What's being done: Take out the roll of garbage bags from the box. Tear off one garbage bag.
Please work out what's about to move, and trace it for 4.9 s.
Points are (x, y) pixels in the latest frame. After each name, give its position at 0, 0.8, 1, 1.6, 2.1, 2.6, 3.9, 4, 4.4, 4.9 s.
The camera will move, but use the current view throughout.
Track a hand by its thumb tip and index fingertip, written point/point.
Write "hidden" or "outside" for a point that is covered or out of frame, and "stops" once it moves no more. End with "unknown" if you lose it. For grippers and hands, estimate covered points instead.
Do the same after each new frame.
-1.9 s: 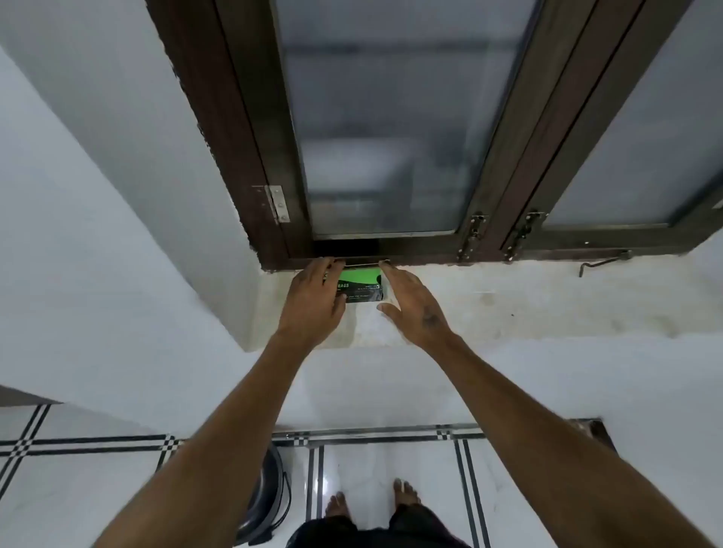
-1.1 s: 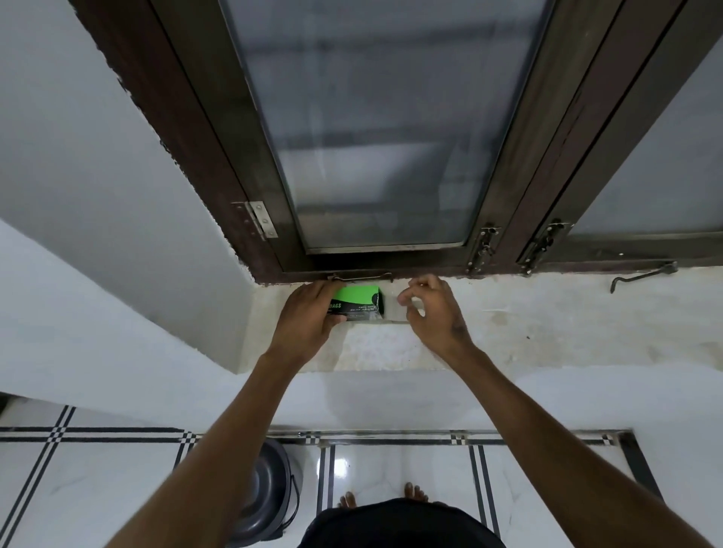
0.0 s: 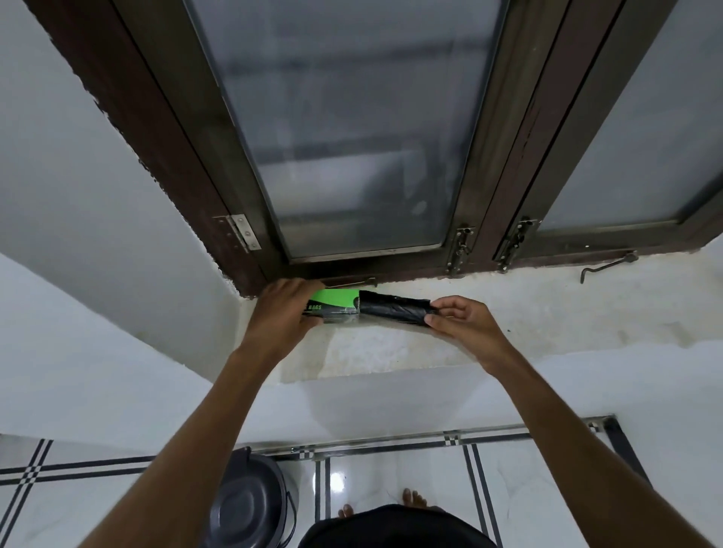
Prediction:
green and black garbage bag box: (323, 304) (306, 314) stops
roll of black garbage bags: (393, 307) (459, 302) (486, 296) (471, 310) (459, 323) (488, 318) (476, 303) (477, 304) (473, 302) (468, 306)
single black garbage bag: hidden hidden hidden (519, 297) (546, 304) (610, 306) (602, 285) (608, 283) (608, 282) (629, 283)
left hand: (319, 320)/(320, 284) (451, 296)/(462, 303) (477, 292)/(493, 298) (495, 287)/(484, 291) (476, 298)/(467, 305) (507, 297)/(505, 297) (472, 274)/(492, 286) (470, 274)/(491, 285) (468, 273)/(487, 280) (481, 283)/(483, 288)
right hand: (426, 321)/(430, 310) (474, 331)/(482, 324) (508, 294)/(502, 307) (527, 283)/(522, 276) (625, 272)/(628, 273) (526, 288)/(520, 266) (599, 259)/(607, 259) (604, 257)/(612, 255) (616, 250)/(624, 251) (509, 278)/(499, 265)

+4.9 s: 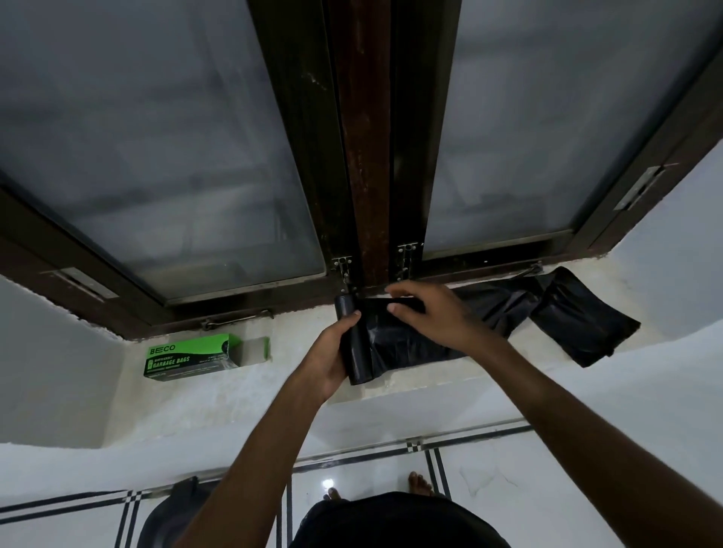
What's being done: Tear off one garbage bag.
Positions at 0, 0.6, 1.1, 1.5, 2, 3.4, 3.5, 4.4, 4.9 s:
left hand: (363, 314)/(374, 317) (373, 316)/(358, 312) (370, 304)/(372, 306) (369, 305)/(368, 304) (369, 308)/(367, 305) (375, 317)/(374, 306) (374, 318)/(374, 306) (368, 300)/(369, 304) (363, 296)/(364, 303)
right hand: (390, 308)/(385, 292) (375, 319)/(379, 317) (378, 311)/(378, 312) (376, 311)/(380, 314) (378, 309)/(379, 313) (382, 308)/(377, 310) (382, 307)/(377, 310) (379, 329)/(380, 327) (382, 318)/(384, 323)

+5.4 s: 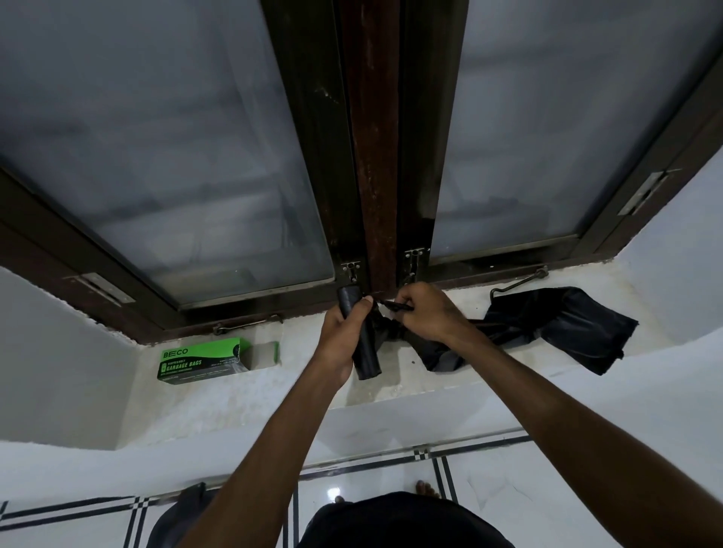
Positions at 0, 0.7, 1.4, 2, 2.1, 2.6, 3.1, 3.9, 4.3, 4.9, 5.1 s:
left hand: (372, 298)/(374, 306) (366, 300)/(368, 308) (363, 299)/(365, 307) (361, 297)/(366, 302) (360, 295)/(364, 299) (364, 297)/(366, 306) (355, 289)/(357, 296) (363, 294)/(363, 301) (382, 293)/(380, 302) (374, 305)/(370, 308) (377, 314)/(375, 316)
right hand: (395, 315)/(398, 321) (389, 330)/(394, 330) (391, 322)/(395, 323) (384, 316)/(383, 319) (384, 323)/(383, 321) (384, 322)/(390, 325) (374, 306)/(373, 313) (377, 325)/(381, 329) (410, 312)/(408, 309) (393, 304)/(395, 316) (393, 308)/(406, 320)

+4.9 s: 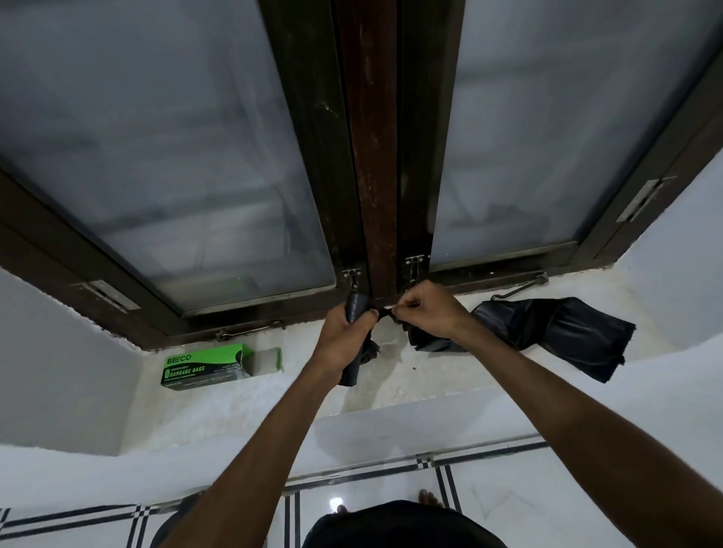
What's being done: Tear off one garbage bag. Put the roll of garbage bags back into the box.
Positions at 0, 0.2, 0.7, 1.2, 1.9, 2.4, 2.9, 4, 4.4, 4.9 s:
green and black garbage bag box: (207, 366) (207, 366) (207, 366) (207, 366) (207, 366) (207, 366) (220, 363) (232, 352) (236, 355) (233, 360)
roll of black garbage bags: (354, 339) (357, 346) (314, 329) (333, 343) (291, 342) (262, 351) (258, 339) hidden hidden hidden
left hand: (375, 312)/(371, 315) (378, 320)/(376, 322) (330, 295)/(327, 305) (323, 307)/(331, 315) (266, 321)/(284, 315) (234, 359)/(227, 347) (228, 388)/(218, 351) (239, 373)/(223, 338) (244, 380)/(231, 343) (244, 389)/(232, 351)
right hand: (394, 311)/(396, 323) (394, 314)/(407, 327) (408, 296)/(421, 311) (376, 308)/(370, 286) (299, 345)/(293, 340) (289, 343)/(290, 330) (269, 339)/(266, 319) (284, 326)/(279, 315) (266, 348)/(269, 330) (263, 352)/(255, 351)

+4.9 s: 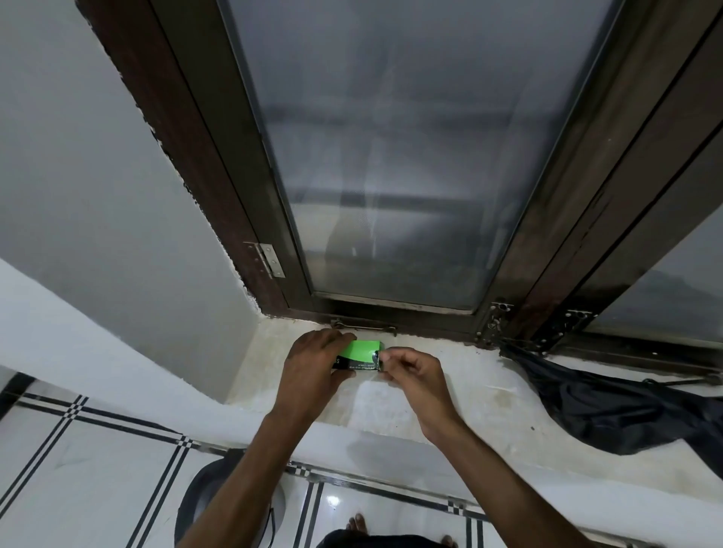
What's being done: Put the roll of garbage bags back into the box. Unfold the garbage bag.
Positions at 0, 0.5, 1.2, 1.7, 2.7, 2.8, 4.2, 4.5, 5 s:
green and black garbage bag box: (348, 354) (329, 358) stops
single black garbage bag: (638, 414) (638, 414) (628, 423) (491, 483) outside outside outside outside outside
left hand: (351, 385)/(349, 344) (345, 386)/(343, 333) (575, 477)/(582, 481) (497, 542)/(504, 534) outside outside outside outside outside
right hand: (384, 358)/(379, 354) (406, 374)/(403, 346) (649, 446)/(653, 444) (533, 522)/(527, 535) outside outside outside outside outside

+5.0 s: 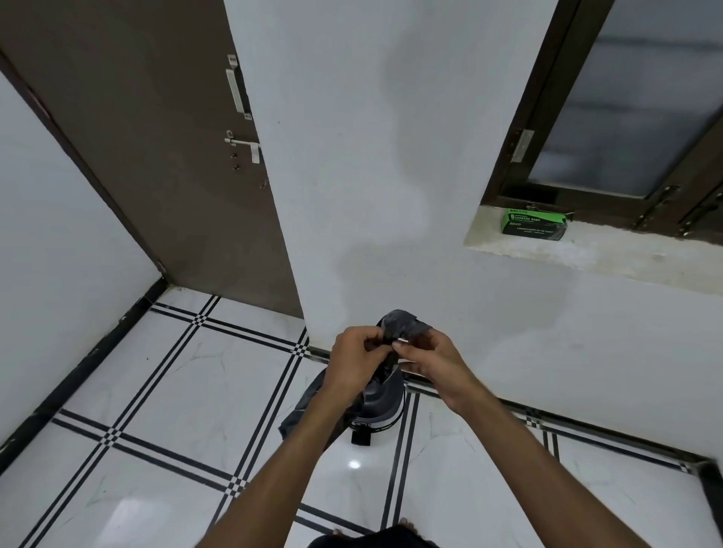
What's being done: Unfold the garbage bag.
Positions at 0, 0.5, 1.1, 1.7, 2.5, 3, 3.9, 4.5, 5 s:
single black garbage bag: (364, 367) (369, 371) (373, 354) (382, 351) (385, 362) (371, 367) (381, 403) (373, 396) (389, 364)
left hand: (393, 346)/(396, 345) (354, 331)/(359, 343) (320, 345)/(321, 354) (327, 340)/(321, 318) (344, 324)/(340, 335) (294, 306)/(295, 308) (385, 306)/(385, 310) (389, 305)/(392, 314) (364, 295)/(360, 308)
right hand: (395, 344)/(391, 332) (414, 343)/(411, 330) (445, 331)/(450, 328) (435, 314)/(432, 304) (455, 306)/(453, 306) (477, 316)/(462, 307) (408, 365)/(387, 353) (396, 387)/(377, 357) (440, 370)/(439, 356)

